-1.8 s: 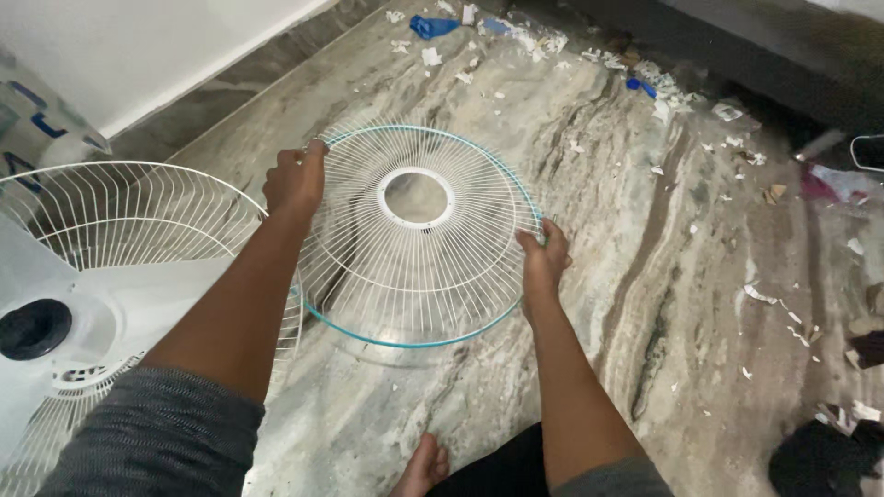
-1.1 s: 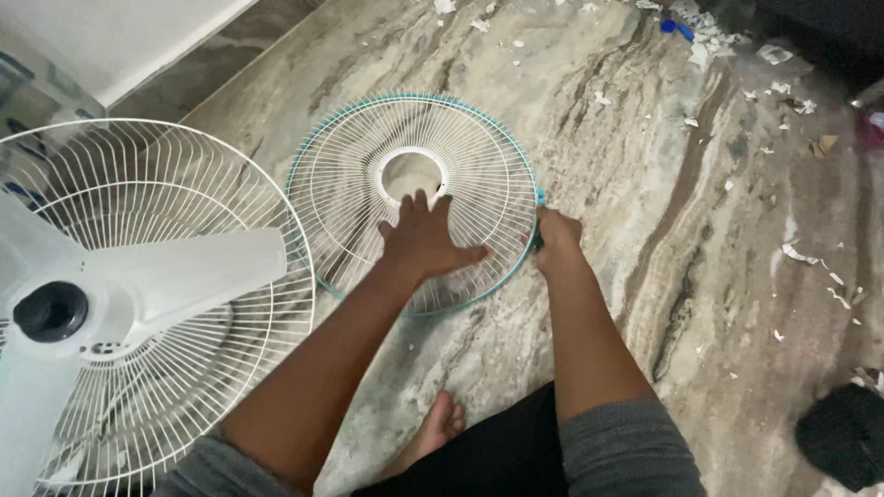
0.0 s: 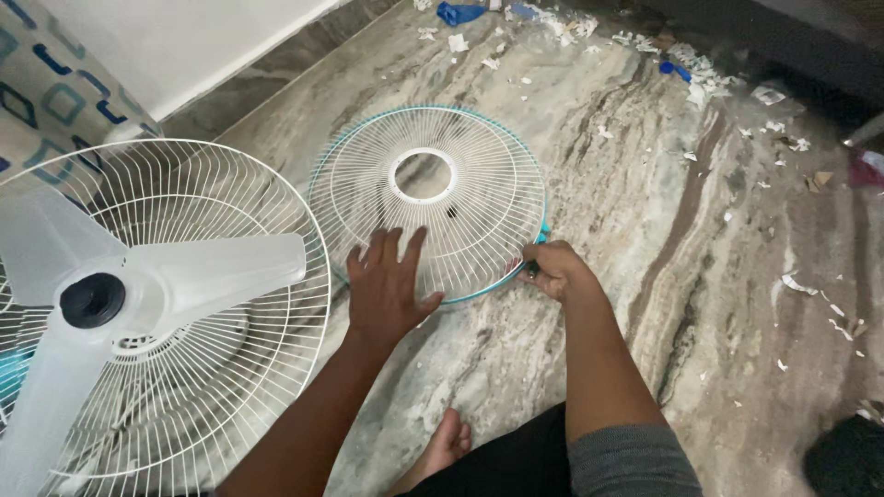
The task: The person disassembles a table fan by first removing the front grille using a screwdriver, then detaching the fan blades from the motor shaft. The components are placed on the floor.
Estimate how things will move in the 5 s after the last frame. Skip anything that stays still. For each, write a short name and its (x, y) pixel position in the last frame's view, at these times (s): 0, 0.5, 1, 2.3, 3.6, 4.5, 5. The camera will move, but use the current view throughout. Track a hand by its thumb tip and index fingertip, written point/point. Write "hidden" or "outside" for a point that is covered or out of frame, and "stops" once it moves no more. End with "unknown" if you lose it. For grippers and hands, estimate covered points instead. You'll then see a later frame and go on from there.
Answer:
white wire front grille: (425, 197) (422, 191) (430, 193) (440, 190) (452, 190) (569, 185) (600, 195)
green screwdriver: (529, 268) hidden hidden hidden hidden (700, 292) (702, 286)
left hand: (440, 301)/(418, 230) (370, 272)/(382, 267) (372, 274)/(377, 271) (387, 284)/(363, 257) (349, 276)/(359, 262) (500, 195)/(481, 197) (524, 231)/(496, 214)
right hand: (522, 252)/(518, 250) (508, 257)/(504, 253) (533, 246)/(544, 223) (525, 217)/(544, 230) (581, 182)/(590, 197) (678, 228)/(665, 261) (657, 230)/(668, 261)

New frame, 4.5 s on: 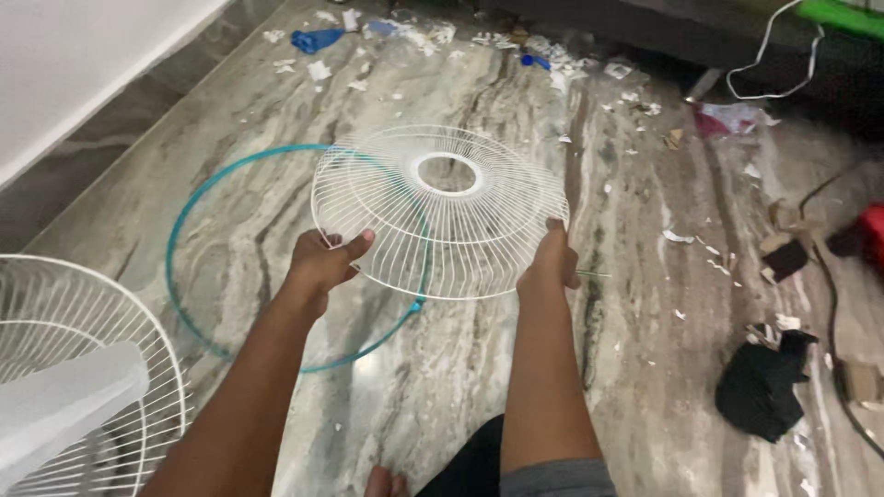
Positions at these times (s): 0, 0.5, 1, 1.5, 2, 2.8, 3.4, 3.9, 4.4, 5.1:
white wire front grille: (442, 204) (469, 209) (480, 195) (481, 189) (548, 190) (561, 182) (587, 189) (591, 183) (593, 182) (577, 174)
teal plastic ring: (297, 257) (297, 257) (297, 257) (275, 256) (327, 244) (334, 250) (357, 248) (352, 250) (302, 254) (310, 225)
green screwdriver: (588, 273) (586, 270) (524, 226) hidden hidden hidden (582, 242) (592, 238) (612, 244) (392, 224)
left hand: (372, 235)/(357, 239) (411, 263)/(380, 251) (394, 329)/(390, 302) (355, 326)/(354, 330) (347, 331)/(354, 329) (346, 341)/(346, 344) (339, 345)/(335, 347) (306, 349)/(310, 346) (290, 364)/(292, 363) (325, 344)/(327, 341)
right hand: (553, 219)/(553, 250) (533, 229)/(553, 252) (463, 253)/(506, 225) (440, 276)/(457, 224) (486, 253)/(524, 219) (516, 242)/(525, 214) (526, 250)/(588, 238) (545, 255)/(585, 238) (558, 250)/(577, 248) (372, 257)/(372, 243)

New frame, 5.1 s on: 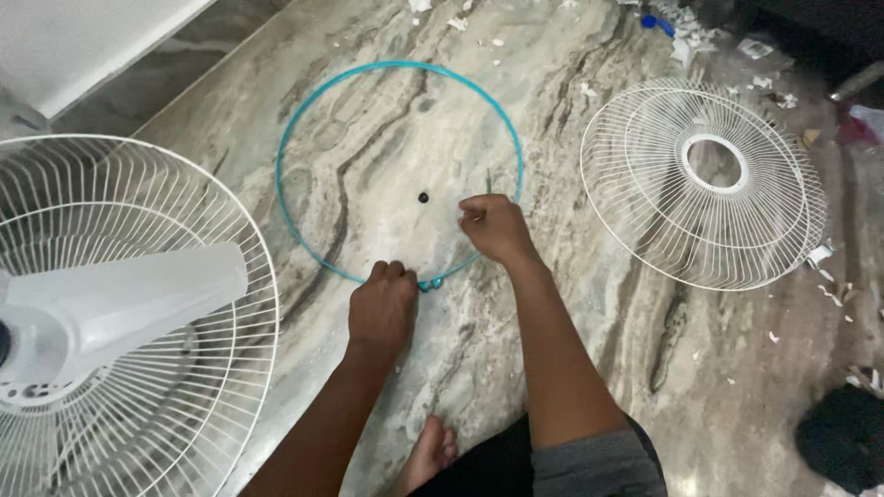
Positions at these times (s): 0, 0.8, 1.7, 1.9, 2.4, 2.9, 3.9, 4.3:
teal plastic ring: (399, 175) (376, 186) stops
green screwdriver: (488, 191) (302, 362) (314, 377) (307, 416) outside outside (137, 373) (312, 321)
white three-blade fan rotor: (28, 338) outside (60, 398) (50, 409) (42, 410) (31, 412) (61, 383) (67, 375)
left hand: (404, 293)/(407, 291) (65, 359)/(10, 321) (17, 441)/(16, 380) (16, 440)/(6, 379) (12, 453)/outside (38, 457)/outside (45, 402)/(5, 339) (48, 374)/(26, 328)
right hand: (461, 220)/(462, 205) (253, 359)/(291, 312) (318, 400)/(339, 325) (309, 372)/(352, 310) outside (17, 434)/outside (170, 384)/(184, 287) (319, 307)/(339, 270)

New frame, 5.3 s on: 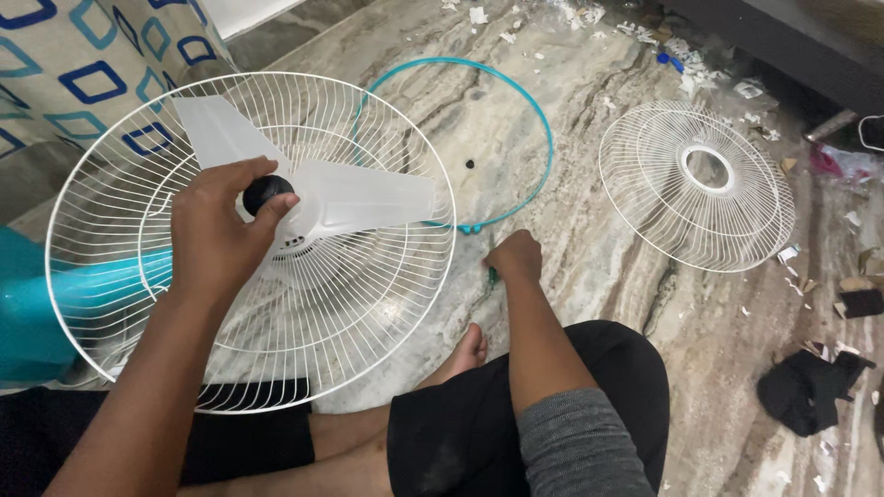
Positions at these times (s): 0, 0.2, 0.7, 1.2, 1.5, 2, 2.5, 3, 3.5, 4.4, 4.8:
green screwdriver: (493, 272) (489, 263) (488, 253) stops
black blade cap: (268, 197) (268, 197) (268, 197) (263, 213) (264, 217) (259, 213) (252, 214) (257, 215) (263, 217) stops
white three-blade fan rotor: (280, 204) (277, 204) (275, 208) (271, 227) (271, 233) (268, 227) (257, 225) (256, 232) (274, 228) stops
left hand: (295, 202)/(271, 167) (288, 209)/(261, 175) (296, 234)/(257, 177) (300, 252)/(263, 187) (285, 245)/(265, 189) (289, 254)/(261, 180) (289, 260)/(236, 155) (298, 265)/(228, 157) (295, 260)/(247, 172) (297, 259)/(262, 193) (295, 257)/(257, 204)
right hand: (482, 260)/(509, 250) (480, 256)/(512, 244) (357, 188)/(360, 173) (265, 234)/(258, 187) (269, 232)/(257, 190) (284, 221)/(263, 189) (261, 227)/(286, 207) (253, 202)/(304, 219) (288, 230)/(264, 180) (301, 224)/(307, 170) (299, 226)/(295, 182)

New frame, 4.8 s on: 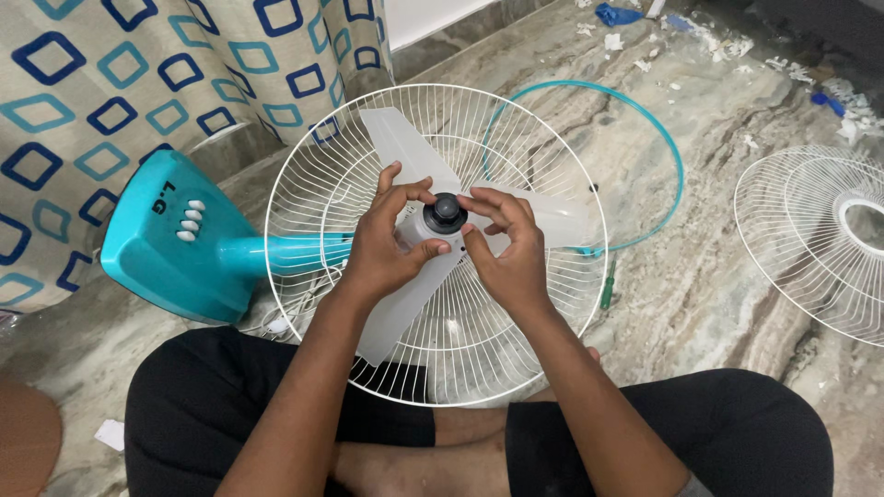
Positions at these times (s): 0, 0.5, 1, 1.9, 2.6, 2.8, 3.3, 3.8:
left hand: (454, 256)/(431, 204) (456, 254)/(429, 205) (459, 254)/(432, 203) (458, 255)/(431, 204) (455, 255)/(429, 198) (456, 260)/(438, 199) (453, 258)/(433, 196) (454, 255)/(436, 184)
right hand: (465, 229)/(473, 190) (471, 223)/(477, 191) (472, 219)/(478, 190) (471, 216)/(475, 190) (476, 216)/(476, 195) (475, 215)/(476, 192) (477, 213)/(478, 191) (442, 230)/(449, 193)

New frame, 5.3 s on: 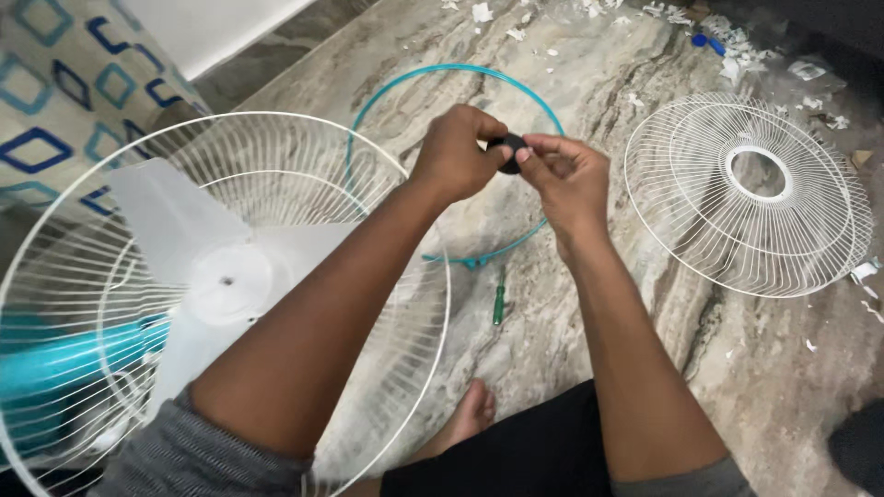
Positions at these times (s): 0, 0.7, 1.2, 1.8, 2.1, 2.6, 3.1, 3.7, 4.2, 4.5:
black blade cap: (507, 152) (490, 211) (497, 220) (535, 206) (536, 195) (553, 181) stops
white three-blade fan rotor: (229, 282) (229, 282) (229, 282) (229, 282) (229, 282) (229, 282) (229, 282) (229, 282) (278, 262) (251, 269)
left hand: (513, 147)/(504, 129) (511, 169)/(497, 191) (468, 188)/(468, 184) (474, 208)/(477, 207) (487, 214)/(493, 212) (483, 202)/(508, 177) (475, 166)/(487, 154) (484, 181)/(482, 163) (369, 243)/(345, 185) (254, 300)/(197, 245)
right hand: (519, 153)/(522, 140) (510, 199)/(509, 194) (498, 227)/(503, 206) (536, 206)/(540, 194) (548, 196)/(542, 185) (552, 204)/(557, 174) (507, 194)/(496, 170) (539, 204)/(542, 203) (487, 193)/(490, 184) (408, 234)/(406, 225)

